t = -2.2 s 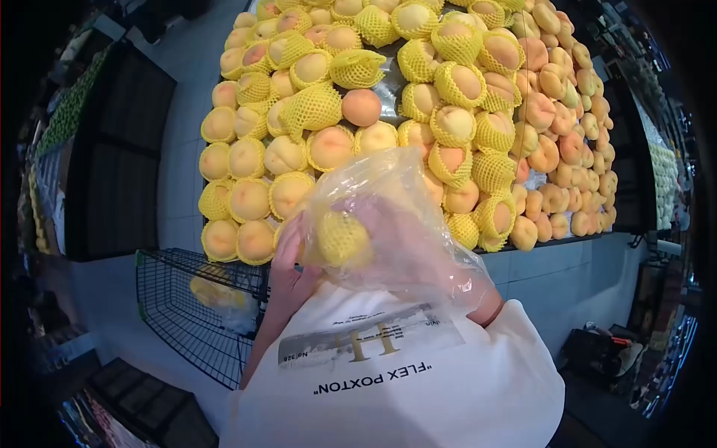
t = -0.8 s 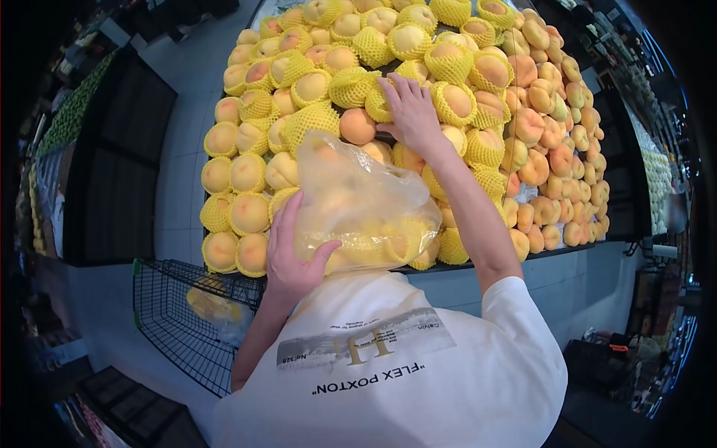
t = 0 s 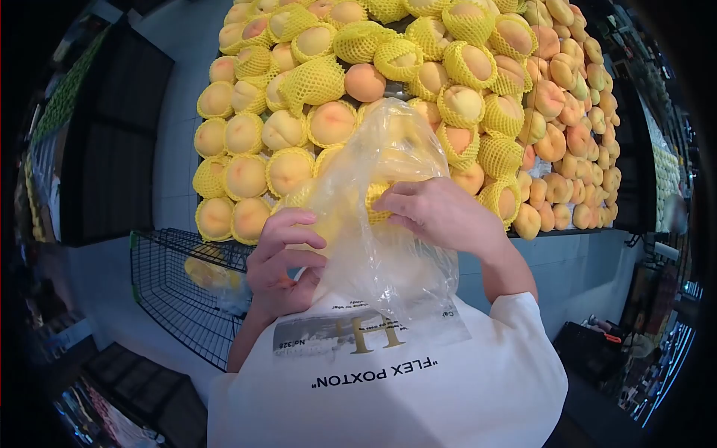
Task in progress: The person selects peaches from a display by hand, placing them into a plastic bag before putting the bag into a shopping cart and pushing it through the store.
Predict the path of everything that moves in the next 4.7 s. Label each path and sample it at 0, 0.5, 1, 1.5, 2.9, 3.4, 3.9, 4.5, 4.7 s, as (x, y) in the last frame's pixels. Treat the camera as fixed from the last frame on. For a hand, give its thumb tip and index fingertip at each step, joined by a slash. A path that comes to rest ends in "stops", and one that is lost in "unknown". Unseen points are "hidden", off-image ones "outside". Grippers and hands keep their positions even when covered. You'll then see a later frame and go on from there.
clear plastic bag: (381, 213) (383, 211) (388, 204) (392, 205) (360, 232) (348, 238) (349, 242) (359, 237) (369, 221)
peach in yellow foam net: (387, 204) (394, 211) (405, 205) (413, 202) (496, 122) (409, 101) stops
left hand: (326, 262)/(319, 261) (338, 270)/(335, 262) (346, 251)/(348, 225) (346, 250)/(350, 221) (287, 250)/(274, 255) (262, 256)/(268, 242) (274, 267)/(269, 267) (298, 285)/(279, 278) (320, 266)/(306, 226)
right hand: (399, 220)/(396, 211) (410, 205)/(402, 188) (420, 212)/(402, 184) (413, 216)/(401, 196) (525, 135)/(524, 103) (409, 123)/(408, 79) (413, 228)/(404, 215) (350, 226)/(335, 204) (362, 211)/(346, 191)

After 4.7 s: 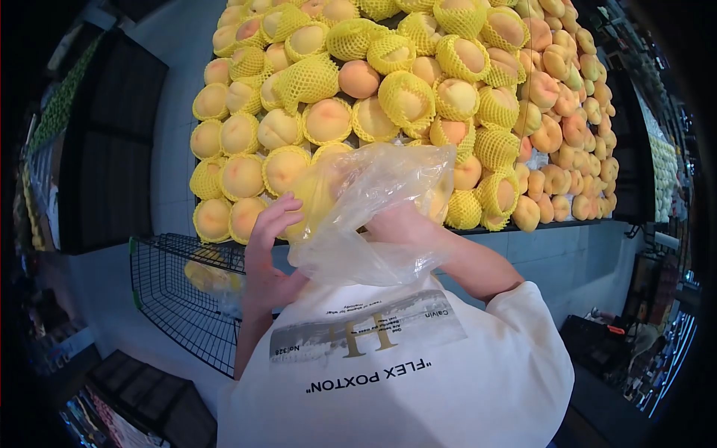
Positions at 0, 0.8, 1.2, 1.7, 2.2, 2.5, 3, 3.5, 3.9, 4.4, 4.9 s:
clear plastic bag: (367, 215) (389, 205) (383, 192) (382, 195) (379, 199) (357, 204) (367, 215) (358, 230) (303, 209) (269, 208) (280, 213)
peach in yellow foam net: (317, 202) (500, 95) outside (376, 5) (391, 16) stops
peach in yellow foam net: hidden hidden hidden hidden hidden (309, 198) (332, 199) (358, 193) (486, 167) (420, 142) (414, 138)
left hand: (319, 262)/(303, 222) (333, 228)/(324, 191) (338, 223)/(321, 184) (336, 224)/(320, 182) (323, 222)/(296, 181) (314, 224)/(287, 188) (309, 223)/(293, 197) (277, 221)/(273, 219) (239, 230)/(238, 219) (231, 242)/(229, 228) (254, 247)/(244, 221)
right hand: (360, 206)/(343, 187) (532, 109)/(502, 58) (383, 7)/outside (365, 26)/outside (368, 221)/(355, 214) (329, 214)/(326, 192) (325, 224)/(318, 188) (369, 194)/(357, 166) (503, 171)/(493, 133) (410, 157)/(417, 125) (395, 164)/(411, 125)

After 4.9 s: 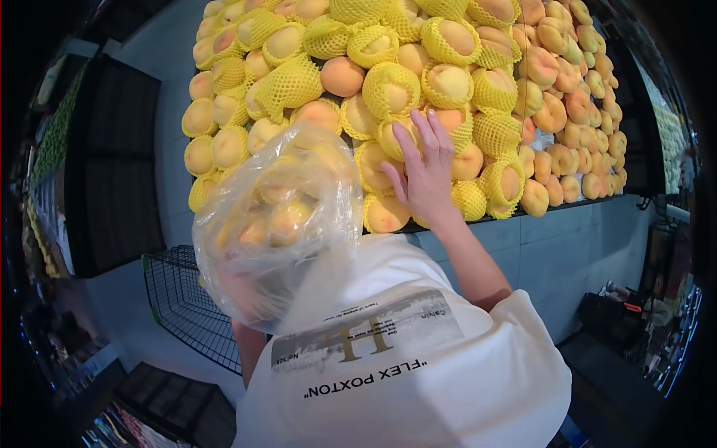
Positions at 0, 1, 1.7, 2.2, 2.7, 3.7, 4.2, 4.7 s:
clear plastic bag: (278, 224) (304, 269) (243, 326) (245, 335) (241, 324) stops
clear plastic bag of netted peaches: (224, 283) (224, 283) (224, 283) (224, 283) (215, 284) (211, 288) (201, 301) (167, 342)
black wire shopping cart with green trim: (190, 305) (190, 305) (190, 305) (204, 341) (201, 326) (188, 326) (190, 331) (193, 340)
left hand: (254, 262)/(244, 235) (307, 280)/(291, 265) (235, 336)/(227, 342) (257, 339)/(247, 336) (241, 302)/(232, 306) (224, 314)/(227, 310) (184, 308)/(184, 308) (134, 359)/(143, 370)
right hand: (387, 163)/(398, 123) (311, 300)/(272, 261) (255, 336)/(231, 331) (268, 326)/(262, 321) (266, 324)/(257, 319) (257, 327)/(253, 321) (258, 332)/(258, 320) (252, 333)/(248, 321)

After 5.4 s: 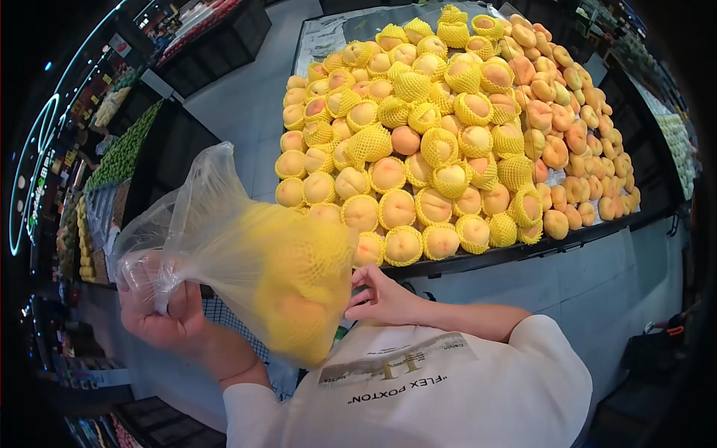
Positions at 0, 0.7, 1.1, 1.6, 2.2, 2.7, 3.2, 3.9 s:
clear plastic bag of netted peaches: (269, 269) (328, 186) (326, 190) (311, 200) (341, 207) (365, 210) (351, 223) (359, 228)
peach in yellow foam net: hidden hidden hidden hidden hidden (371, 209) (374, 179) (489, 201)
left hand: (138, 276)/(145, 285) (243, 175)/(233, 183) (261, 195)/(258, 204) (268, 222)/(274, 211) (302, 233)/(307, 232) (331, 252)/(332, 239) (301, 231)/(310, 225) (299, 230)/(310, 215)
right hand: (346, 311)/(347, 282) (379, 261)/(374, 246) (374, 200)/(367, 179) (329, 222)/(313, 208) (349, 192)/(339, 187) (379, 199)/(374, 188) (379, 200)/(377, 154) (482, 221)/(503, 190)

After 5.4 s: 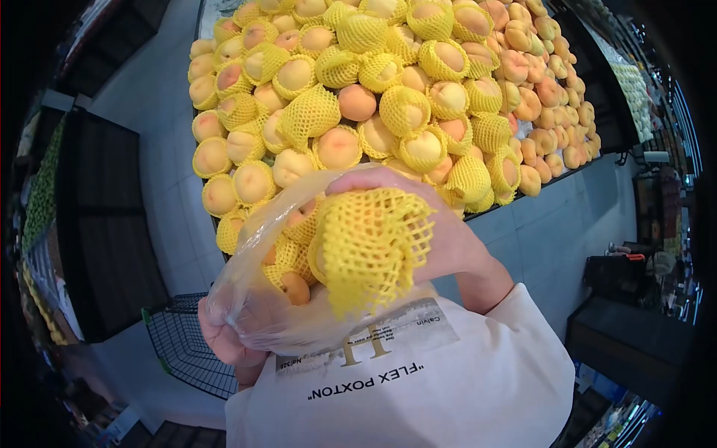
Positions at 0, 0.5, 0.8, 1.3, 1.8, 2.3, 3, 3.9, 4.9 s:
clear plastic bag of netted peaches: (286, 263) (311, 260) (308, 259) (291, 257) (293, 253) (295, 263) (280, 264) (288, 248) (299, 262)
peach in yellow foam net: (370, 241) (373, 168) stops
peach in yellow foam net: (303, 215) (314, 219) (302, 217) (302, 213) (289, 217) (305, 222) (336, 232) (349, 119) (351, 123)
peach in yellow foam net: hidden (339, 253) (333, 252) (328, 249) (322, 253) hidden hidden (327, 256) hidden
left hand: (242, 317)/(249, 327) (237, 325)/(242, 341) (233, 333)/(229, 341) (219, 335)/(221, 347) (223, 334)/(223, 345) (251, 329)/(257, 347) (227, 323)/(230, 333) (208, 329)/(222, 338) (256, 313)/(262, 323)
right hand: (363, 276)/(341, 186) (389, 173)/(379, 141) (394, 162)/(374, 134) (372, 191)/(352, 166) (405, 178)/(399, 144) (308, 236)/(300, 219) (354, 273)/(309, 185) (352, 150)/(327, 114) (269, 267)/(263, 241)

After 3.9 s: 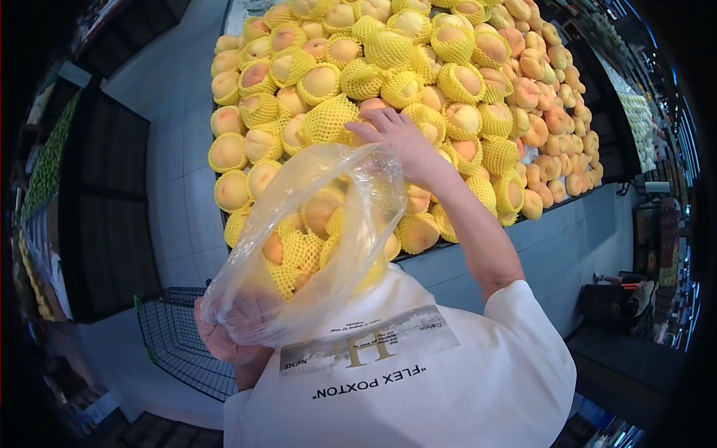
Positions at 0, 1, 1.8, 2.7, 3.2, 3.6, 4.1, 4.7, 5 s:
clear plastic bag of netted peaches: (308, 244) (316, 259) (309, 253) (302, 234) (295, 237) (311, 250) (331, 258) (334, 267) (332, 264)
peach in yellow foam net: hidden hidden (284, 247) (322, 18) (314, 23) stops
peach in yellow foam net: (345, 255) hidden hidden (326, 261) (317, 257) (338, 264) (352, 268) (355, 269) (349, 251)
left hand: (218, 316)/(231, 326) (269, 305)/(273, 315) (250, 300)/(257, 315) (250, 288)/(254, 305) (246, 290)/(255, 315) (269, 303)/(279, 309) (284, 320)/(288, 333) (288, 323)/(292, 336) (284, 322)/(286, 334)
right hand: (370, 160)/(350, 123) (278, 265)/(274, 239) (284, 261)/(284, 229) (312, 29)/outside (289, 47)/(290, 35) (312, 266)/(294, 249) (372, 273)/(323, 262) (369, 273)/(326, 265) (375, 277)/(323, 225)

